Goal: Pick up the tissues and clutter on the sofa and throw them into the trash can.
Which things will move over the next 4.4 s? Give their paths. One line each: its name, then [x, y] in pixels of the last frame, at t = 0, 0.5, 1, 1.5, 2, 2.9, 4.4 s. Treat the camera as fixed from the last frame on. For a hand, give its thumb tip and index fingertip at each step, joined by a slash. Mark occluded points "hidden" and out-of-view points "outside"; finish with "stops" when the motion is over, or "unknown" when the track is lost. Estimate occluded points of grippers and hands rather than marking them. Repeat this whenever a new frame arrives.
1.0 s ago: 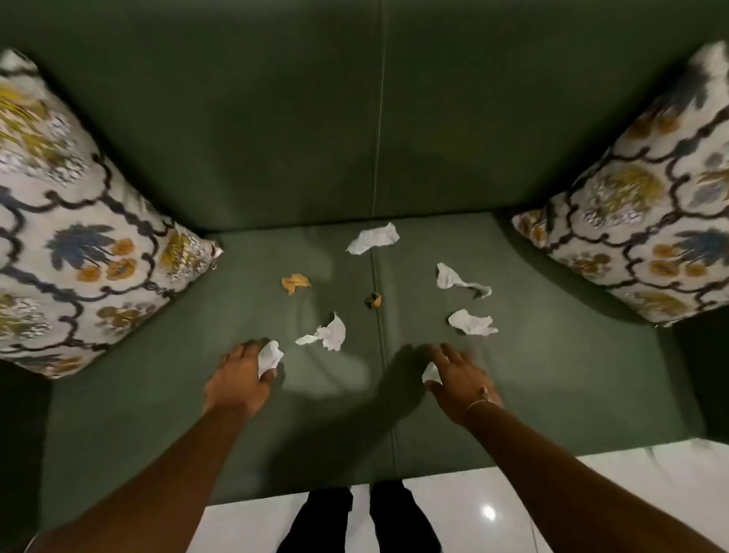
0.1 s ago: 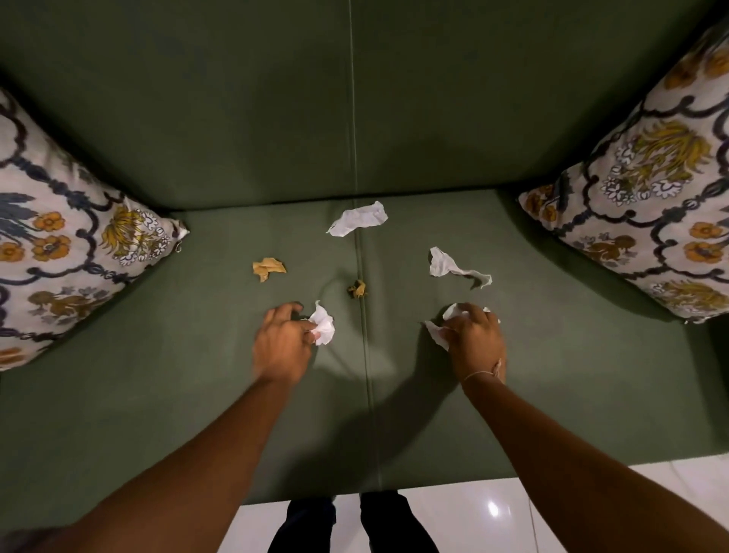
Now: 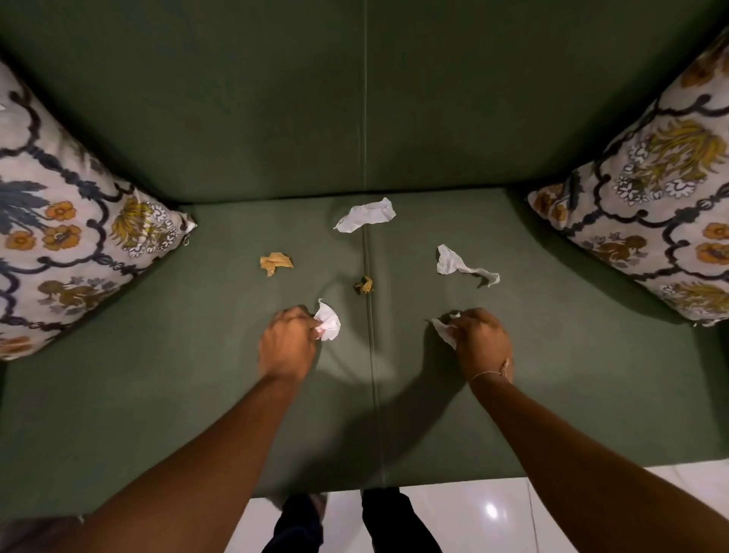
crumpled white tissue with tail: [327, 322] [168, 414] outside hidden hidden hidden hidden
crumpled white tissue: [443, 332] [304, 395] outside hidden hidden hidden hidden
flat white tissue: [366, 214] [366, 214] [366, 214] [366, 214] [366, 214] [366, 214] [121, 495]
left hand: [313, 331]/[317, 328] [168, 427]/[166, 411] outside outside outside [372, 294]/[371, 271] outside
right hand: [443, 330]/[447, 331] [302, 392]/[308, 381] outside outside/[49, 536] [93, 507]/[92, 503] [459, 278]/[459, 249] [121, 507]/[119, 506]

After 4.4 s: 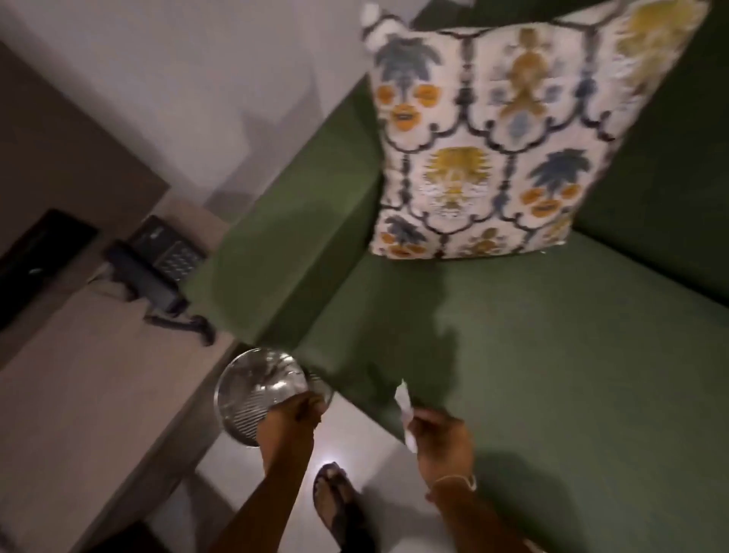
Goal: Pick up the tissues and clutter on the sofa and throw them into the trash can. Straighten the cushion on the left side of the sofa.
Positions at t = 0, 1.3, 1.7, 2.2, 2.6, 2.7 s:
floral patterned cushion: [501, 137] [501, 137] [471, 158] [536, 168] [573, 187] [571, 187]
left hand: [322, 403]/[327, 403] [294, 366]/[302, 361] [415, 223]/[396, 203] [495, 188]/[480, 159] [541, 207]/[525, 179] [535, 237]/[526, 230]
right hand: [405, 423]/[402, 420] [374, 361]/[369, 354] [576, 194]/[592, 183] [640, 224]/[671, 196] [663, 254]/[708, 233] [680, 270]/[728, 255]

